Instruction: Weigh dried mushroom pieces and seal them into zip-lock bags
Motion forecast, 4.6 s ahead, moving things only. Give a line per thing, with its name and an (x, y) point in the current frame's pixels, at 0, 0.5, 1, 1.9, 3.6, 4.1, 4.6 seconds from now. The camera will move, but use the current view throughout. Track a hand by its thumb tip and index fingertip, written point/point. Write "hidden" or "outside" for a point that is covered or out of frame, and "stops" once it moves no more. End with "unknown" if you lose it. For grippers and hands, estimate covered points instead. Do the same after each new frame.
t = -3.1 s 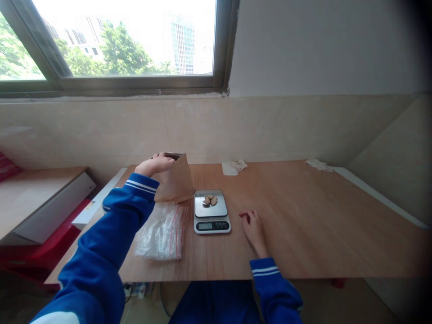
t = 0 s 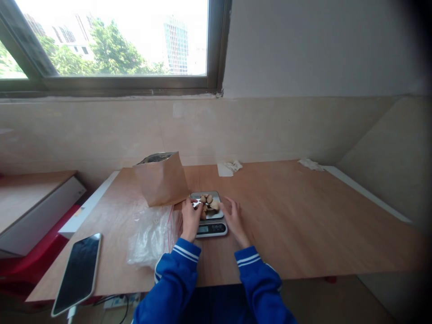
handful of brown dried mushroom pieces: (205, 210) (203, 210) (203, 210) (203, 210) (203, 210) (199, 213) (195, 193)
pale round dried mushroom slice: (215, 206) (215, 206) (215, 206) (215, 206) (202, 188) hidden hidden
left hand: (201, 203)/(198, 203) (167, 218)/(170, 213) (164, 239)/(164, 234) (158, 230)/(159, 222) unknown
right hand: (223, 206)/(225, 199) (236, 214)/(233, 211) (237, 216)/(234, 212) (184, 220)/(187, 228) (201, 191)/(203, 187) (198, 220)/(194, 210) (198, 192)/(197, 186)

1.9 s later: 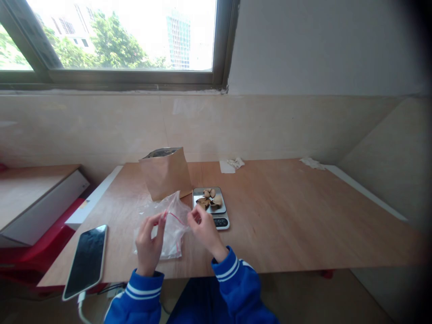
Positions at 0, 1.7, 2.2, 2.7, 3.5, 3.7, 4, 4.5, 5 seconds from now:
clear zip-lock bag with red seal: (174, 221) hidden hidden hidden (180, 214) (180, 215) (180, 217) (199, 215) (198, 222)
few small dried mushroom pieces: (210, 193) (210, 193) (210, 193) (207, 191) (202, 187) (185, 191) hidden hidden hidden
handful of brown dried mushroom pieces: (206, 204) (206, 204) (202, 208) (199, 187) hidden hidden hidden hidden hidden
pale round dried mushroom slice: (217, 202) (206, 183) hidden hidden (186, 226) (186, 228) (186, 230) hidden hidden
right hand: (189, 213)/(192, 221) (206, 186)/(207, 182) (201, 215)/(197, 205) (203, 186)/(201, 181) (202, 189)/(202, 185) (193, 188)/(190, 182) (201, 205)/(200, 197) (207, 210)/(208, 205) (224, 209)/(215, 209)

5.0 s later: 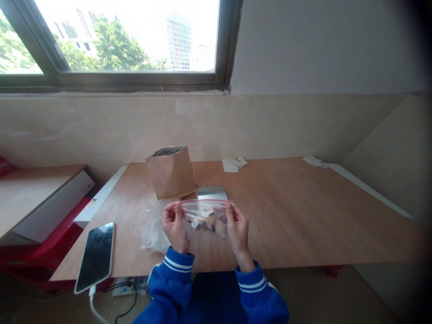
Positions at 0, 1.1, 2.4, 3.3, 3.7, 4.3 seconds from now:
clear zip-lock bag with red seal: (205, 218) (214, 225) (221, 225) stops
left hand: (180, 205)/(180, 206) (196, 214)/(197, 214) (199, 219)/(202, 219) (202, 219)/(203, 218) stops
right hand: (229, 205)/(220, 205) (235, 213)/(228, 211) (247, 216)/(241, 217) (240, 215)/(236, 215) (233, 217)/(231, 215) (232, 218)/(231, 219)

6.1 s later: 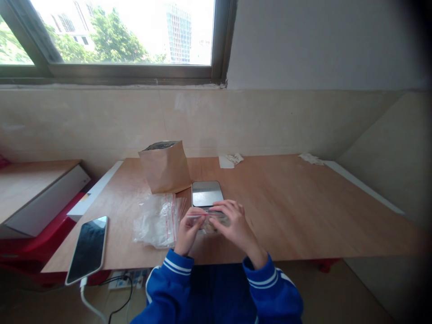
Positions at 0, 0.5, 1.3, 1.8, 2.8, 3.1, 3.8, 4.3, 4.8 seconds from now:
brown paper pouch: (165, 167) (165, 167) (165, 167) (165, 167) (165, 167) (165, 167) (165, 167) (164, 168) (168, 186)
clear zip-lock bag with red seal: (208, 221) (209, 221) (209, 212) (210, 207) (212, 209) (219, 206) (248, 186) (254, 184) (255, 182)
left hand: (204, 217)/(206, 216) (204, 215)/(207, 216) (207, 218)/(206, 203) (207, 210)/(207, 211) (206, 204)/(207, 199) (194, 190)/(200, 191) (159, 181)/(149, 179) (164, 184)/(151, 176) (164, 196)/(157, 187)
right hand: (214, 218)/(213, 212) (216, 214)/(213, 216) (227, 202)/(228, 206) (223, 208)/(219, 203) (231, 199)/(223, 199) (249, 193)/(239, 196) (263, 174)/(266, 177) (251, 182)/(260, 178) (180, 194)/(171, 185)

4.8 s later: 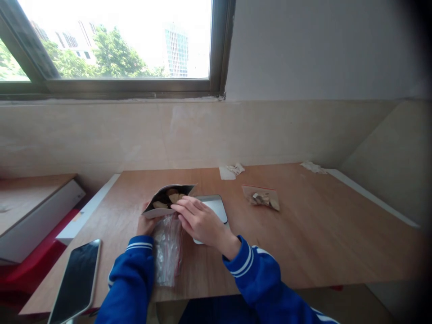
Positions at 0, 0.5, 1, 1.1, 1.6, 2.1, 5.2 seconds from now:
brown paper pouch: (167, 201) (175, 206) (174, 205) (174, 204) (172, 203) (169, 191) (174, 204)
handful of pale and dark dried mushroom pieces: hidden hidden hidden hidden (175, 212) (208, 192) (206, 220)
right hand: (181, 217)/(171, 207) (174, 216)/(171, 208) (174, 218)/(166, 216) (177, 220)/(165, 219) (182, 211)/(174, 206) (211, 195)/(212, 187) (177, 206)/(167, 206)

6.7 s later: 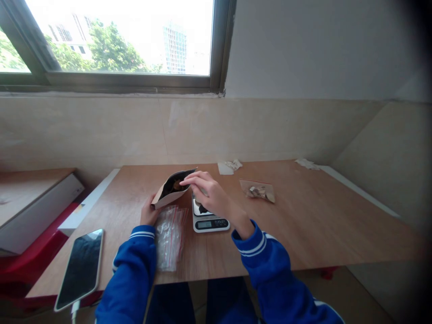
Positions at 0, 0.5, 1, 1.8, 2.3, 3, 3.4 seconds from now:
brown paper pouch: (171, 189) (176, 197) (176, 196) (172, 184) (160, 177) stops
tan dried mushroom slice: hidden hidden hidden (221, 197) (215, 203) (218, 206) (218, 206)
left hand: (165, 204)/(160, 194) (164, 204)/(163, 195) (163, 204)/(163, 195) (164, 203)/(160, 198) (160, 198)/(150, 193) (141, 202)/(142, 203) (165, 224)/(171, 223)

